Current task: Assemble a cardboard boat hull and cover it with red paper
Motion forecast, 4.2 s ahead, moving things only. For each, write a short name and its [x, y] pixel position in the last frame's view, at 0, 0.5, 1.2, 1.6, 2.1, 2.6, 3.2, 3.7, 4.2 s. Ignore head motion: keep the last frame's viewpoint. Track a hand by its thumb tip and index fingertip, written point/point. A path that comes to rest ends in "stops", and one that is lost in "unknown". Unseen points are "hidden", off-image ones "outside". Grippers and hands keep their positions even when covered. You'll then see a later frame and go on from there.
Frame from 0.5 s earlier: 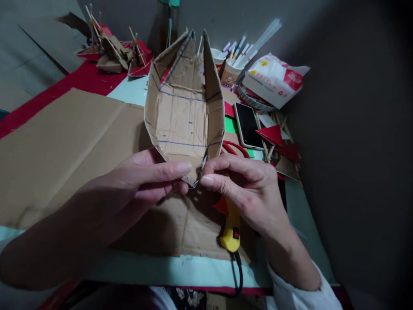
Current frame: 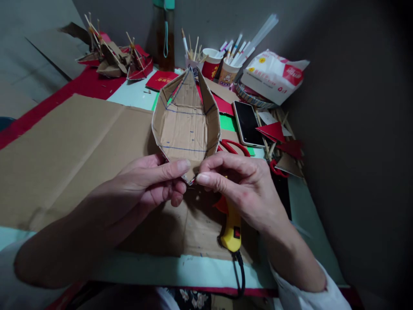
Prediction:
cardboard boat hull: [187, 127] [187, 121] [210, 136] [207, 135] [211, 137] [225, 139] [206, 146] [201, 145] [190, 124]
right hand: [192, 180]/[204, 186] [192, 175]/[201, 182] [208, 161]/[217, 172] [210, 161]/[218, 175] [206, 162]/[217, 180] [205, 168]/[221, 184] [259, 143]/[256, 124] [206, 166]/[202, 135] [219, 144]/[208, 132]

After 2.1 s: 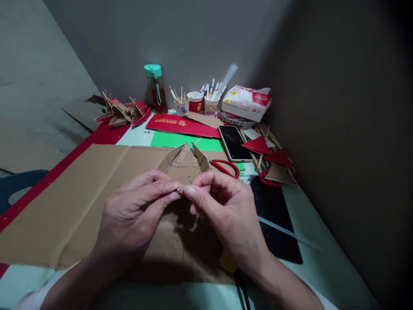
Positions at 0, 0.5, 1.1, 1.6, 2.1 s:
cardboard boat hull: [183, 165] [192, 166] [179, 172] [174, 173] [169, 158]
left hand: [177, 188]/[192, 194] [183, 191]/[195, 194] [157, 174]/[164, 183] [154, 172]/[159, 176] [145, 247]/[185, 228]
right hand: [179, 185]/[190, 197] [179, 190]/[192, 200] [214, 165]/[208, 153] [183, 188]/[174, 166] [187, 170]/[186, 160]

